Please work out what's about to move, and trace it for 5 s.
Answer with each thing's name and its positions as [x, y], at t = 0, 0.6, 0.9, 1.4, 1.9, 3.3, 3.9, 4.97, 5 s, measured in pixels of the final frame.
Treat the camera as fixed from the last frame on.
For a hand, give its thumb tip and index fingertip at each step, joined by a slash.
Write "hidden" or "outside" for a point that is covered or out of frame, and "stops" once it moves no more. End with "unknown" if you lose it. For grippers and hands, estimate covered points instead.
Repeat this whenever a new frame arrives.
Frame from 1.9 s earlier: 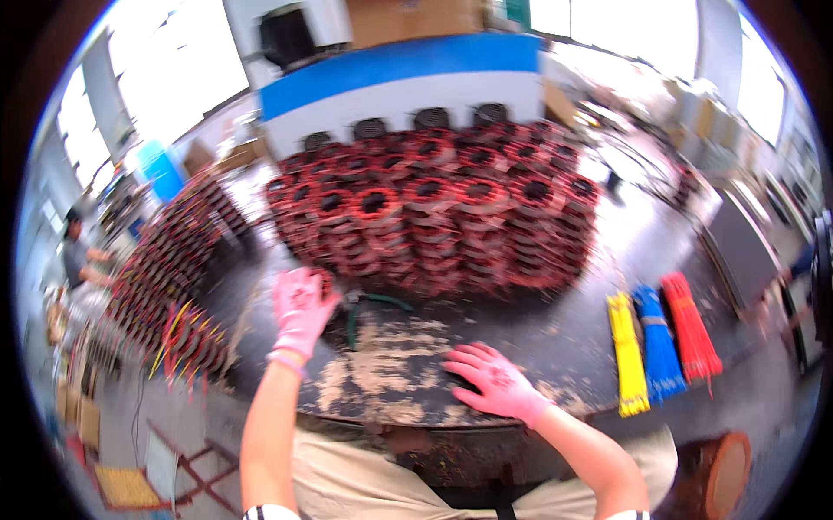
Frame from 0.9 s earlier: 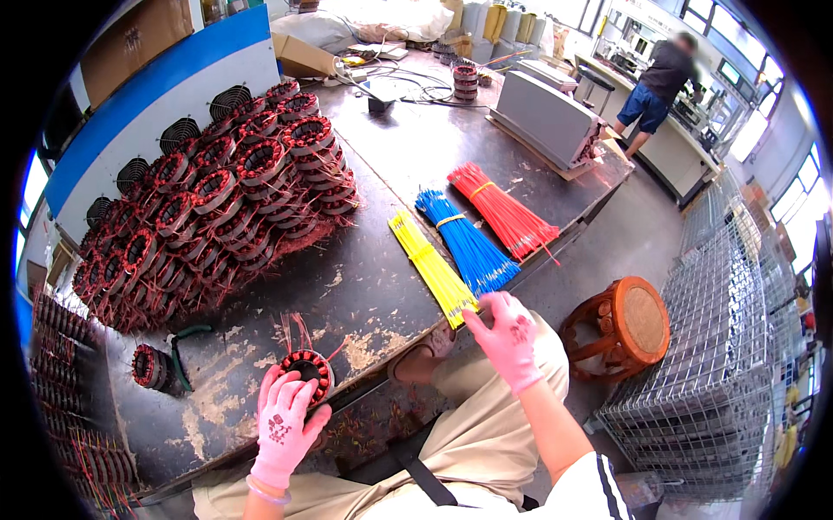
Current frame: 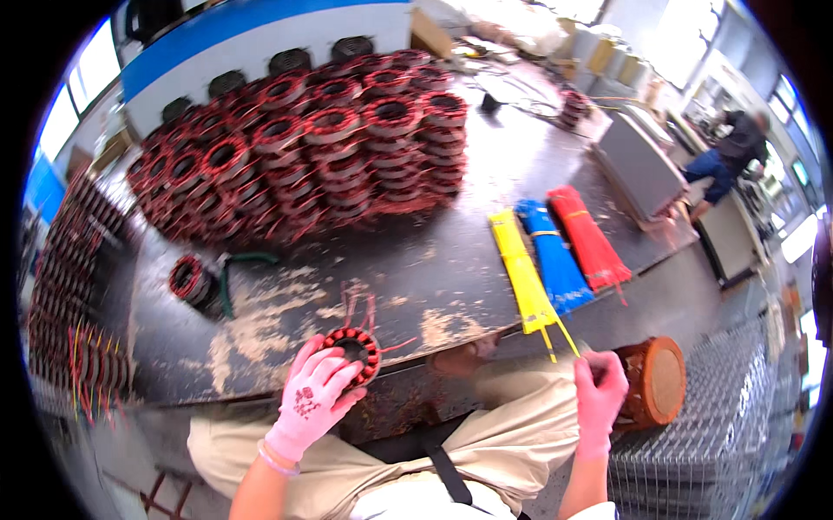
yellow lead wire: [560, 325] [279, 363] [291, 353] [312, 338] [308, 337] [315, 362] [324, 360] stops
left hand: [359, 393]/[358, 366] [305, 358]/[311, 342] [314, 349]/[328, 332] [348, 326]/[356, 306] [348, 323]/[353, 302] [374, 346]/[373, 337] [385, 351]/[381, 344] [380, 356]/[383, 346] [380, 356]/[383, 345]
right hand: [574, 361]/[577, 361] [510, 382]/[515, 385] [506, 353]/[516, 366] [390, 365]/[393, 358] [360, 329]/[368, 331] [395, 333]/[389, 326] [406, 346]/[405, 321] [400, 345]/[405, 330] [400, 344]/[404, 330]

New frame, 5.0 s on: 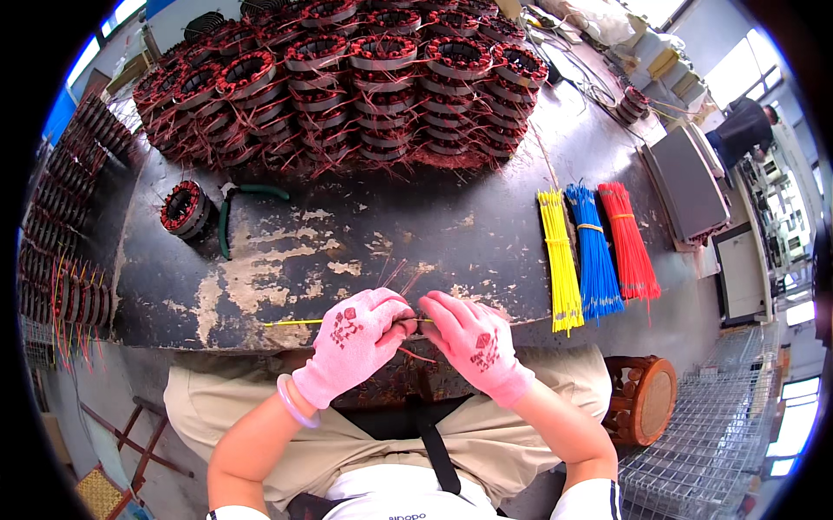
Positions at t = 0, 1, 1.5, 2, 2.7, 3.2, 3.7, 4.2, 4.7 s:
yellow lead wire: [332, 321] [336, 322] [336, 321] [319, 317] [321, 317] [319, 317] [305, 326] [331, 319] [331, 319]
blue lead wire: hidden hidden hidden hidden hidden hidden hidden [585, 262] [583, 343]
left hand: [398, 329]/[404, 317] [401, 333]/[407, 323] [403, 333]/[410, 323] [378, 324]/[384, 319] [383, 323]/[387, 316] [385, 324]/[387, 316] [350, 315]/[356, 295] [347, 305]/[352, 279] [392, 335]/[389, 291]
right hand: [425, 320]/[432, 305] [426, 327]/[420, 341] [423, 325]/[425, 332] [427, 338]/[435, 317] [414, 333]/[418, 318] [416, 336]/[403, 315] [414, 335]/[385, 319] [577, 313]/[576, 335] [561, 376]/[563, 390]

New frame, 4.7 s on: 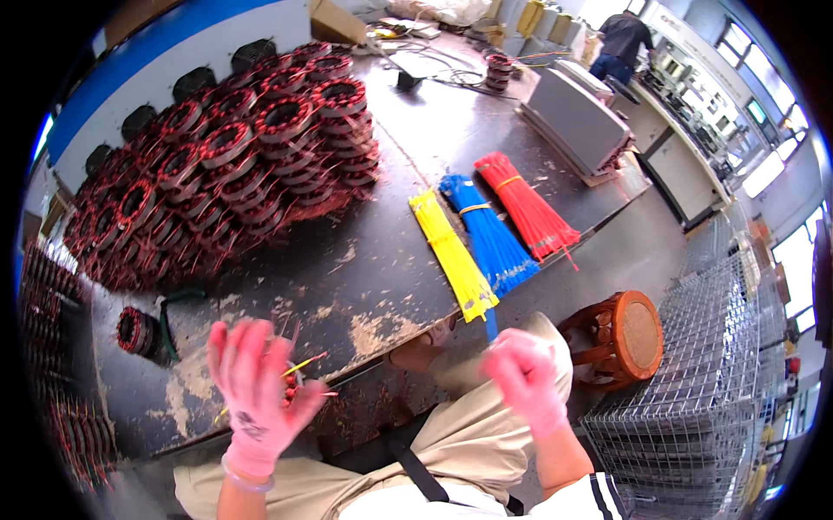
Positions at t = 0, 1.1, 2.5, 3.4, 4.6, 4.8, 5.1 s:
blue lead wire: [491, 322] [266, 382] [254, 394] [265, 390] stops
left hand: [305, 377]/[280, 342] [301, 360]/[298, 344] [311, 362]/[308, 353] [321, 371]/[319, 359] stops
right hand: [480, 361]/[490, 373] [335, 355]/[329, 346] [328, 346]/[320, 340] [332, 364]/[333, 365] [337, 360]/[336, 347] [337, 357]/[347, 362] [339, 356]/[337, 343]

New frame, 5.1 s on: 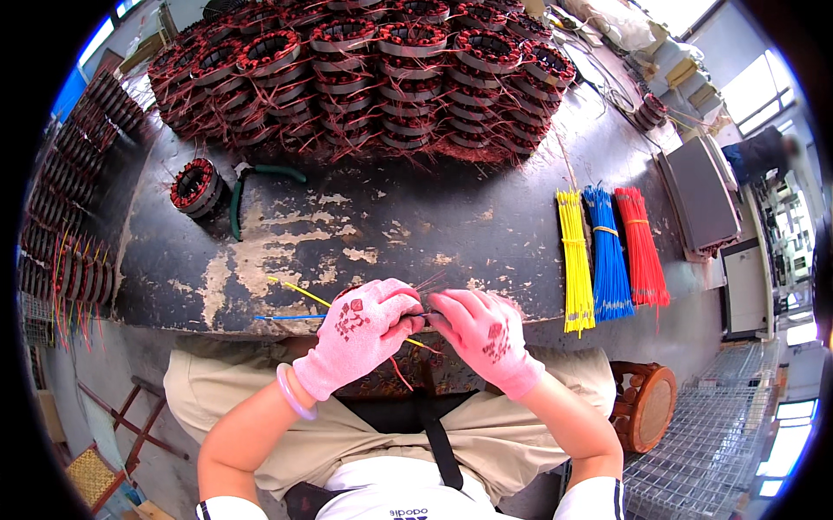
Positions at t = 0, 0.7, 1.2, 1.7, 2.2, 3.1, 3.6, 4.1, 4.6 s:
blue lead wire: [336, 317] [339, 318] [341, 313] [333, 311] [327, 312] [359, 319] [343, 314] stops
red lead wire: hidden hidden hidden hidden hidden hidden [647, 281] [506, 359] [326, 313]
left hand: [410, 325]/[413, 313] [414, 337]/[418, 326] [403, 325]/[408, 316] [406, 327]/[411, 317] [405, 328]/[409, 318] [381, 297]/[398, 273] [370, 296]/[386, 277] [484, 378]/[506, 347] [375, 297]/[387, 277]
right hand: [434, 312]/[440, 299] [436, 328]/[445, 340] [438, 333]/[434, 301] [436, 326]/[440, 307] [435, 326]/[443, 311] [433, 325]/[417, 301] [651, 317]/[638, 330] [531, 386]/[539, 383] [434, 305]/[434, 301]

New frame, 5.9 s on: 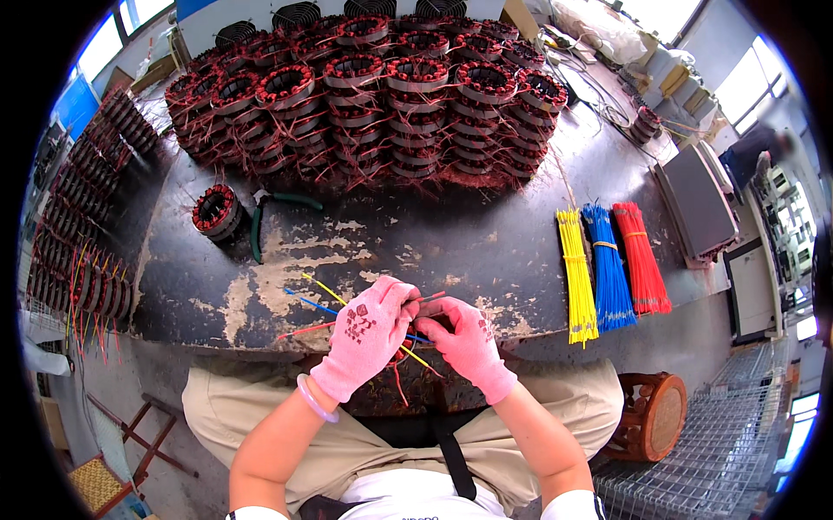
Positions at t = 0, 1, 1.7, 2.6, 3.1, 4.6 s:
left hand: [409, 309]/[412, 296] [412, 319]/[416, 311] [422, 331]/[425, 322] [426, 333]/[426, 324] [419, 334]/[426, 325] [414, 339]/[418, 332]
right hand: [421, 323]/[418, 310] [445, 316]/[443, 304] [443, 311]/[440, 304] [439, 331]/[440, 317] [443, 330]/[436, 343] [488, 319]/[495, 329]

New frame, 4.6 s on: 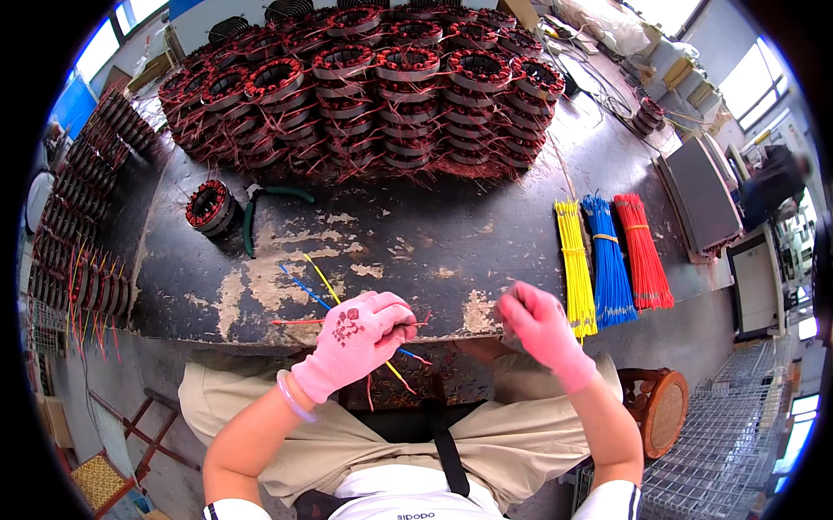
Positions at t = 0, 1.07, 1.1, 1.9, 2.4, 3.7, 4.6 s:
ring-shaped motor stator with red windings: hidden hidden hidden [378, 330] [374, 331] [350, 310] [320, 295]
yellow lead wire: [355, 322] [357, 323] [360, 319] [364, 320] [361, 324] [329, 320] [316, 296]
blue lead wire: [345, 318] [353, 320] [356, 314] [343, 301] [376, 327] hidden [318, 288]
red lead wire: [345, 322] [344, 317] [346, 314] [348, 301] [387, 312] hidden [315, 287]
green-handled cutting pliers: [260, 204] [260, 204] [260, 204] [260, 204] [260, 204] [355, 198] [404, 317]
left hand: [406, 332]/[411, 325] [417, 334]/[419, 315] [424, 338]/[424, 323] [406, 325]/[406, 295] [375, 363]/[396, 297] [371, 347]/[363, 281] [325, 337]/[324, 266]
right hand: [483, 312]/[490, 323] [434, 312]/[429, 323] [443, 320]/[442, 329] [443, 316]/[424, 303] [443, 308]/[431, 290] [379, 194]/[369, 212] [412, 321]/[397, 334]

